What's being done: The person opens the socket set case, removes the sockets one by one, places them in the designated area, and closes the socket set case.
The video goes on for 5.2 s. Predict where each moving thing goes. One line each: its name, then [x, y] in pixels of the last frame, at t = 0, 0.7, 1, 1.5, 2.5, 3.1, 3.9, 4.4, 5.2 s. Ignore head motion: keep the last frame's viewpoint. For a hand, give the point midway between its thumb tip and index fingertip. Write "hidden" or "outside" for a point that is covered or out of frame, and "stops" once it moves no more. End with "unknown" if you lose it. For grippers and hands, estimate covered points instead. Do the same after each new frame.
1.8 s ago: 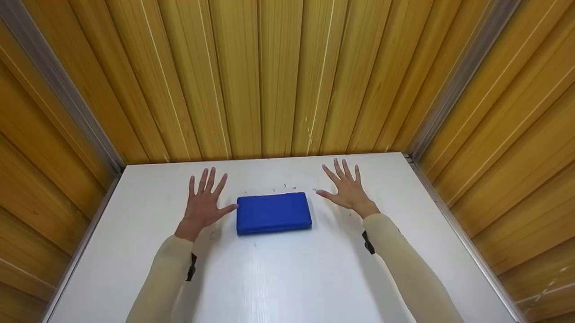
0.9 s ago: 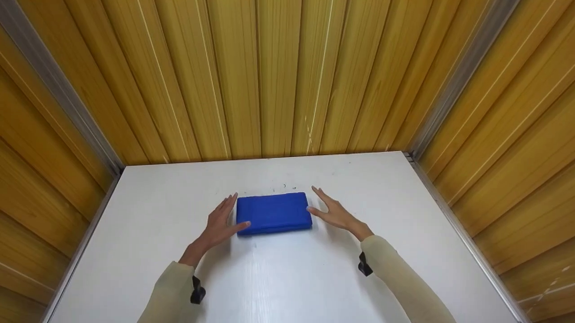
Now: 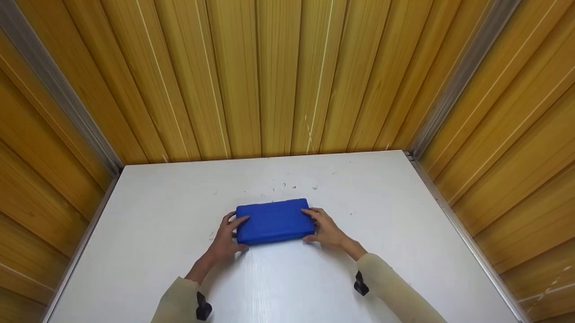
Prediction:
left hand: [253, 235] [256, 226] [255, 224] [256, 223] [257, 224] [254, 229] stops
right hand: [307, 227] [308, 214] [309, 212] [298, 218] [291, 213] [293, 226] [315, 228] stops

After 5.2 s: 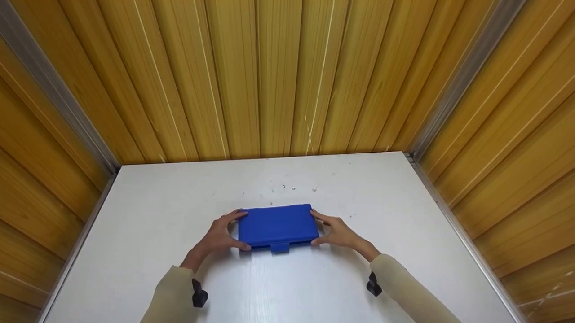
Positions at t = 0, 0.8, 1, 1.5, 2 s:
left hand: [254, 232] [248, 217] [246, 214] [248, 231] [251, 236]
right hand: [316, 230] [313, 217] [312, 209] [314, 197] [314, 216]

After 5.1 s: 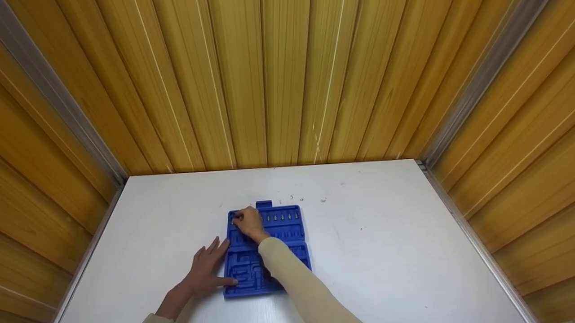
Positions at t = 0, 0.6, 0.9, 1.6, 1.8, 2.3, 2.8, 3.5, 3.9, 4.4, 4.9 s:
small metal bit socket: [234, 221] [234, 219] [232, 219] [235, 216] [244, 215] [282, 210] [308, 215] [315, 221] [315, 222] [308, 223] [309, 221]
right hand: [239, 221] [238, 221] [236, 223] [240, 220] [249, 218] [286, 213] [310, 219] [318, 225] [318, 225] [316, 225] [313, 225]

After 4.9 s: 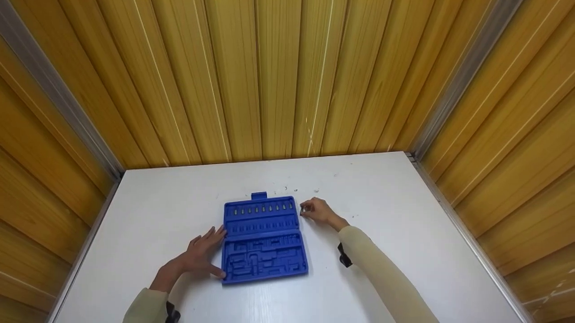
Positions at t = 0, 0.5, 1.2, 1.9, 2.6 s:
right hand: [306, 213] [311, 214] [313, 209] [254, 209] [240, 212]

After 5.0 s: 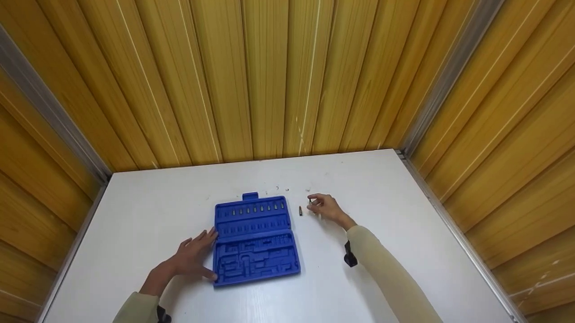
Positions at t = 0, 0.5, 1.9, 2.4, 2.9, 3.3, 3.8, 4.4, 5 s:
small metal bit socket: [234, 212] [234, 212] [234, 212] [234, 210] [235, 209] [234, 208] [234, 206] [255, 197] [291, 192]
right hand: [312, 205] [311, 212] [256, 211] [238, 213] [238, 212] [237, 212] [240, 212] [258, 198] [295, 194]

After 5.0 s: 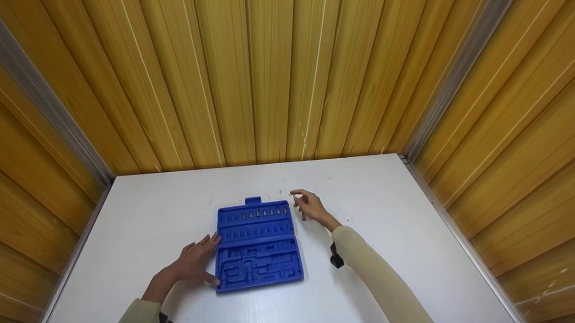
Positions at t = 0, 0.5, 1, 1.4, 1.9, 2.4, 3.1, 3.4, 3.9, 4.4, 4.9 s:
small metal bit socket: [294, 197] [315, 198] [321, 203] [321, 211] [321, 211] [313, 214] stops
small metal bit socket: [243, 215] [243, 215] [243, 215] [243, 215] [243, 215] [243, 215] [243, 215] [244, 214] [244, 211] [243, 212] [257, 205]
right hand: [298, 199] [318, 200] [323, 206] [323, 215] [322, 214] [314, 204] [249, 213] [248, 216] [247, 215] [247, 219] [260, 210]

